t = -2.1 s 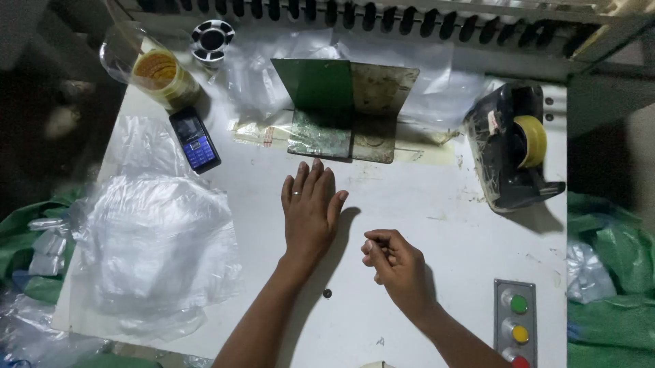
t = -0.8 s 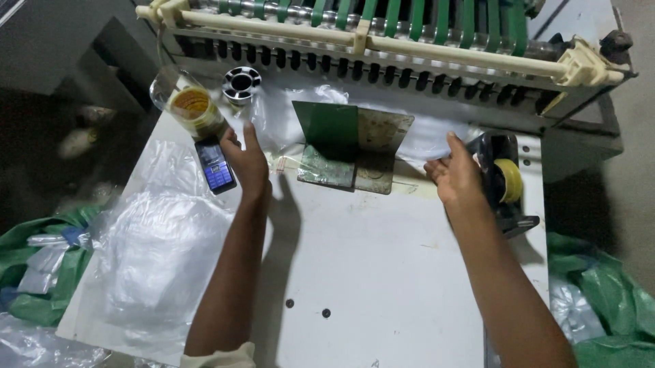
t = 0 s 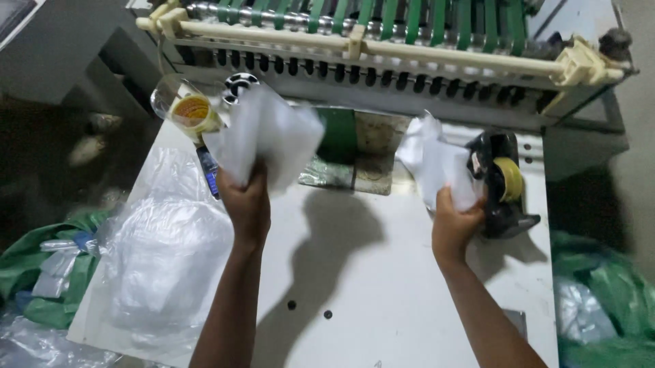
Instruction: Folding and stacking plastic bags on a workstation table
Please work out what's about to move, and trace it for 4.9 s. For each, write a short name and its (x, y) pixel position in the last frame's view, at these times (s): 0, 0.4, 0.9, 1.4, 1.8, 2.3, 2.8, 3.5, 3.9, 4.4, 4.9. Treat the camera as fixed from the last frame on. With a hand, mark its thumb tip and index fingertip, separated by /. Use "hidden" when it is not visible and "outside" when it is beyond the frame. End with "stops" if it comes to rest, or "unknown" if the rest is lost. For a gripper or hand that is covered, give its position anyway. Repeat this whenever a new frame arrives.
stack of clear plastic bags: (438, 164) (487, 269) outside outside (410, 363) outside (412, 344) (410, 339) (368, 361) (372, 361) (377, 333)
stack of clear plastic bags: (266, 138) (340, 279) (324, 272) stops
single clear plastic bag: hidden hidden hidden hidden hidden hidden (226, 282) (250, 301) (311, 324) (359, 350) (385, 321)
left hand: (262, 162)/(239, 145) (329, 269)/(314, 256) outside outside outside/(363, 360) outside (230, 302)/(221, 310) (279, 328)/(244, 313) (344, 342)/(336, 341) (373, 327)/(374, 337) (403, 333)/(397, 333)
right hand: (443, 186)/(471, 185) (491, 275)/(518, 258) outside outside outside outside/(432, 365) (420, 351)/(431, 322) (415, 346)/(428, 326) outside/(382, 343) outside/(383, 335) outside/(414, 332)

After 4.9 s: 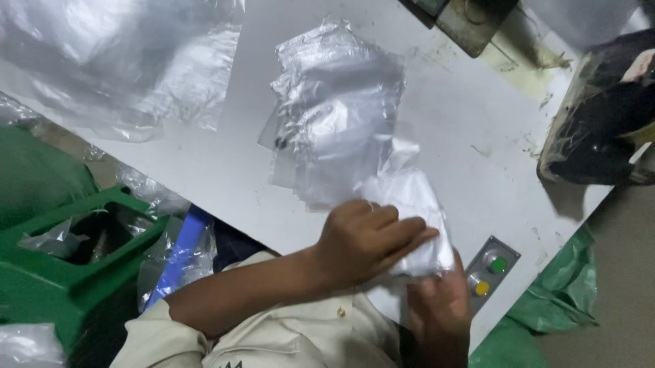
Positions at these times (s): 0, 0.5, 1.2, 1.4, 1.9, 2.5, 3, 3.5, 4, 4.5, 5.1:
stack of clear plastic bags: (409, 225) (433, 232) (446, 220) (434, 254) (410, 242) (394, 266) (397, 269) (470, 230) (465, 223) (466, 222) hidden
single clear plastic bag: (404, 210) (433, 232) (452, 214) (436, 252) (410, 242) (394, 266) (397, 269) (470, 230) (465, 223) (466, 222) hidden
piece of clear tape: hidden hidden hidden hidden hidden hidden hidden hidden (594, 196) (464, 257) hidden
left hand: (431, 236)/(419, 231) (415, 252)/(440, 217) (436, 201)/(443, 198) (423, 243)/(445, 240) (403, 213)/(414, 220) (391, 232)/(403, 235) (391, 233)/(391, 239) (452, 275)/(455, 266) (461, 255)/(462, 256) (484, 259)/(482, 259) (397, 226)/(394, 214)
right hand: (420, 280)/(424, 233) (434, 260)/(458, 240) (391, 278)/(425, 246) (417, 273)/(507, 252) (404, 279)/(428, 264) (409, 265)/(410, 253) (415, 260)/(411, 251) outside (597, 200)/(593, 228) (465, 267)/(458, 268) unknown

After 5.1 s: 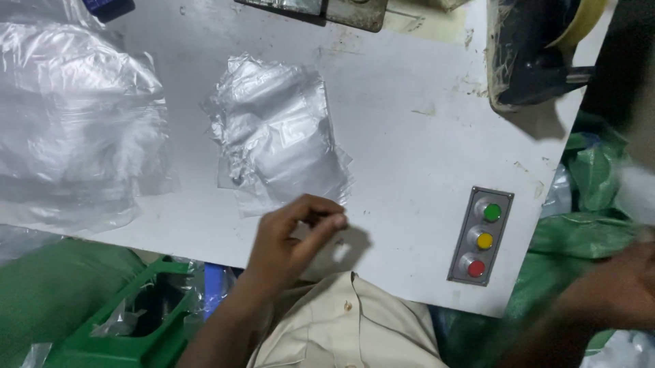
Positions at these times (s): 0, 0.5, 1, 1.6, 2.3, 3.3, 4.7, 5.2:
stack of clear plastic bags: (278, 135) (278, 135) (355, 274) (345, 261) (366, 239) (359, 227) (352, 199) (346, 204)
single clear plastic bag: hidden hidden hidden hidden hidden (314, 234) (351, 200) (344, 204)
left hand: (340, 223)/(341, 212) (265, 153)/(193, 129) (298, 267)/(306, 257) (309, 261)/(288, 254) (147, 189)/(122, 186) (300, 235)/(298, 249) (347, 236)/(356, 208) (335, 191)/(335, 164)

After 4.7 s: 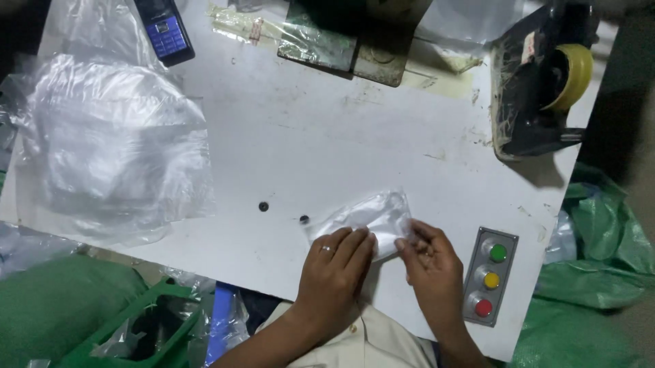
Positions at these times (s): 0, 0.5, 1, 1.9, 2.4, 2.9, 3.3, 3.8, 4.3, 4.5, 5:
stack of clear plastic bags: (366, 227) (360, 231) (356, 265) (352, 277) (357, 285) (332, 235) (350, 230) (392, 265) (378, 270) (440, 249) hidden
single clear plastic bag: (366, 227) (360, 231) (356, 265) (352, 277) (357, 285) (332, 235) (350, 230) (392, 265) (378, 270) (440, 249) hidden
piece of clear tape: hidden hidden hidden hidden hidden (590, 122) (501, 208) (392, 262) (372, 261) hidden hidden
left hand: (363, 260)/(373, 234) (352, 218)/(353, 194) (352, 250)/(346, 242) (342, 254)/(335, 250) (342, 268)/(341, 262) (337, 266)/(330, 269) (369, 266)/(363, 271) (382, 269)/(372, 266) (363, 259)/(375, 245) (377, 257)/(382, 241) (387, 255)/(389, 246)
right hand: (407, 240)/(412, 222) (378, 235)/(389, 207) (364, 270)/(376, 222) (366, 265)/(364, 249) (411, 231)/(415, 214) (594, 107)/(595, 135) (507, 202)/(507, 224) (400, 262)/(410, 279) (382, 266)/(397, 254) (449, 259)/(466, 251) (566, 250)/(572, 244)

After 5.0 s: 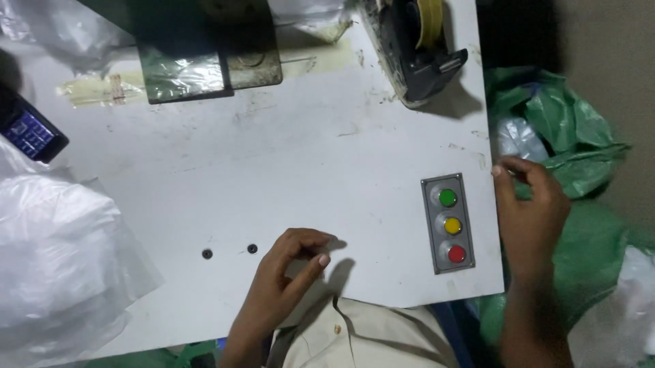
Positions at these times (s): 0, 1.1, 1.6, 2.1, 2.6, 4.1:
stack of clear plastic bags: (309, 12) (309, 12) (309, 12) outside (366, 108) (372, 274)
stack of clear plastic bags: (72, 31) (72, 31) (72, 31) outside (144, 153) (254, 212)
left hand: (323, 252)/(325, 240) (260, 130)/(221, 99) (40, 63)/(34, 75) (86, 21)/(57, 32) (139, 193)/(125, 163) (347, 302)/(345, 279)
right hand: (497, 166)/(501, 158) (264, 186)/(261, 174) outside outside (395, 137)/(420, 117) (375, 300)/(392, 256)

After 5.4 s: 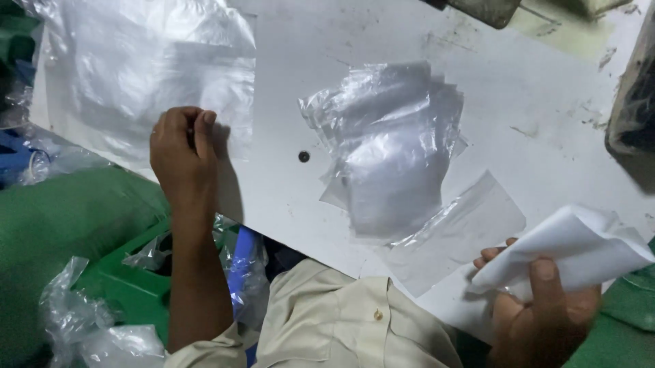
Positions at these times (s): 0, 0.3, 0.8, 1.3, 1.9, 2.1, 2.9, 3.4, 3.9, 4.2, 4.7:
stack of clear plastic bags: (563, 250) (532, 254) (489, 254) (391, 253) (432, 272) (436, 261) (508, 265) (490, 261) (457, 275) (453, 275) (493, 303)
single clear plastic bag: (220, 107) (220, 107) (268, 141) (377, 212) (410, 248) (424, 244) (507, 258) (489, 254) (452, 273) (449, 273) (483, 297)
left hand: (206, 114)/(201, 122) (231, 138)/(202, 130) (269, 165)/(253, 158) (375, 213)/(369, 231) (432, 249)/(420, 241) (428, 232)/(423, 221) (486, 255)/(512, 238) (474, 249)/(478, 246) (440, 259)/(441, 241) (439, 251)/(428, 241) (485, 284)/(477, 281)
right hand: (535, 262)/(537, 243) (510, 258)/(543, 230) (473, 258)/(486, 231) (395, 255)/(403, 232) (413, 262)/(415, 228) (429, 270)/(427, 219) (513, 267)/(522, 249) (459, 279)/(503, 248) (463, 271)/(470, 254) (463, 265)/(469, 263) (518, 266)/(534, 267)

